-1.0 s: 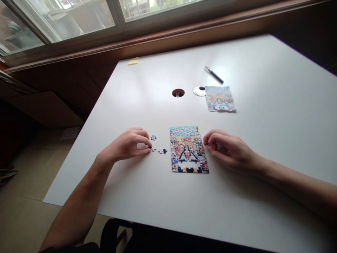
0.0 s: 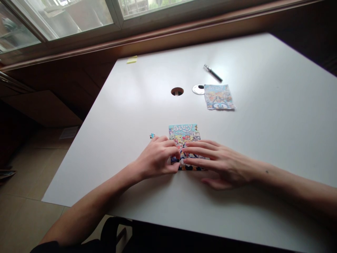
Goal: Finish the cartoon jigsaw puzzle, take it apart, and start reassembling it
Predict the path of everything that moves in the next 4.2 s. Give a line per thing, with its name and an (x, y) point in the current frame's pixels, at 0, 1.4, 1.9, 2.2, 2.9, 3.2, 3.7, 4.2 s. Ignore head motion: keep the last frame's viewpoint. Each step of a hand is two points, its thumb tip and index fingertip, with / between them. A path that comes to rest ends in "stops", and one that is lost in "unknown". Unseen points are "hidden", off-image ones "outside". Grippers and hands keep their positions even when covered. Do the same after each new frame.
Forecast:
left hand: (178, 162)/(177, 160) (173, 168)/(177, 169) (172, 166)/(175, 168) (174, 168)/(177, 167) (175, 167)/(182, 161) (175, 168)/(183, 164) (173, 168)/(184, 165) (149, 138)/(152, 133)
right hand: (203, 178)/(184, 163) (202, 178)/(183, 164) (202, 178)/(184, 164) (201, 178)/(183, 164) (203, 172)/(191, 154) (201, 169)/(191, 155) stops

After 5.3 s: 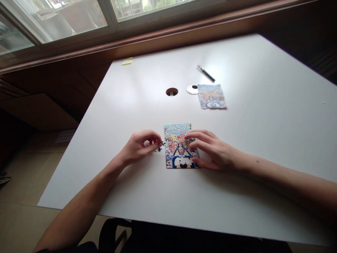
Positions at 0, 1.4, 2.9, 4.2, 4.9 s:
light blue puzzle piece: (161, 143) (182, 158) (184, 160) (180, 157) (180, 157)
white and navy puzzle piece: (158, 150) hidden hidden (159, 149) (167, 152)
left hand: (161, 145)/(161, 144) (175, 163)/(180, 162) (178, 171)/(180, 166) (157, 149)/(157, 150) (168, 154)/(170, 152)
right hand: (195, 159)/(192, 153) (189, 159)/(188, 157) (192, 164)/(187, 163) (195, 153)/(191, 151) (192, 154)/(187, 149)

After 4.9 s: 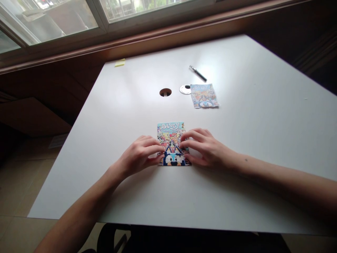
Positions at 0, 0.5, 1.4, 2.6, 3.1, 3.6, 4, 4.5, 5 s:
white and navy puzzle piece: (162, 153) (159, 148) (178, 156) (178, 158) (179, 158) (180, 158) hidden hidden hidden
left hand: (163, 156)/(165, 153) (158, 148)/(160, 147) (178, 161)/(181, 160) (169, 163)/(178, 161) (172, 165)/(180, 159) (174, 170)/(181, 163) (172, 163)/(169, 133) (174, 161)/(169, 131) (173, 159)/(169, 128)
right hand: (186, 154)/(181, 149) (188, 153)/(181, 148) (195, 153)/(186, 159) (192, 156)/(186, 160) (192, 156)/(185, 159) (193, 156)/(186, 160) (190, 155)/(183, 153) (183, 158)/(176, 134) (194, 128)/(193, 111)

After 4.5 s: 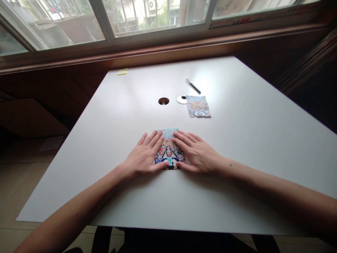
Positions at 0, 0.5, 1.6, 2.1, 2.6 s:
cartoon jigsaw puzzle: (169, 149) (169, 149) (171, 148) (212, 136) (234, 129)
paper reference picture: (199, 106) (199, 106) (177, 139) (222, 128) (242, 122)
left hand: (169, 165)/(166, 137) (169, 163)/(166, 134) (170, 165)/(164, 135) (220, 152)/(209, 125) (222, 144)/(215, 125)
right hand: (178, 163)/(173, 140) (189, 135)/(188, 119) (180, 153)/(177, 148) (219, 141)/(213, 128) (236, 132)/(231, 120)

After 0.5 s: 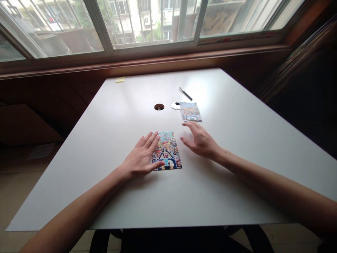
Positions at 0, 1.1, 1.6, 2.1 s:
cartoon jigsaw puzzle: (166, 150) (167, 149) (203, 138) (221, 132)
paper reference picture: (191, 112) (172, 140) (211, 131) (227, 125)
left hand: (165, 164)/(162, 136) (166, 166)/(161, 138) (211, 152)/(201, 129) (212, 144)/(206, 128)
right hand: (183, 137)/(181, 123) (175, 154)/(172, 150) (209, 142)/(204, 131) (224, 134)/(218, 123)

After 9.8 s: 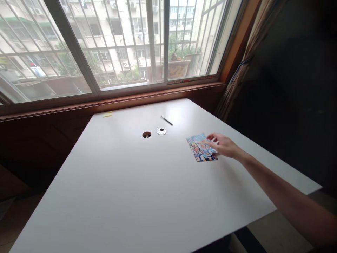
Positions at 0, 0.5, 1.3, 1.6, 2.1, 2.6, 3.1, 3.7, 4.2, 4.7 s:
cartoon jigsaw puzzle: (202, 149) (202, 149) (201, 149) (201, 149) (169, 156) (161, 160) (165, 164) (167, 163) (167, 165) (167, 166)
paper reference picture: (203, 144) (203, 143) (208, 136) (207, 135) (201, 141) (196, 149) (201, 146) stops
right hand: (208, 143)/(206, 140) (207, 150)/(202, 141) (219, 143)/(214, 142) (220, 142)/(216, 141) (213, 148)/(211, 147) (210, 155)/(206, 156) (168, 153)/(166, 149) (168, 149)/(170, 150) stops

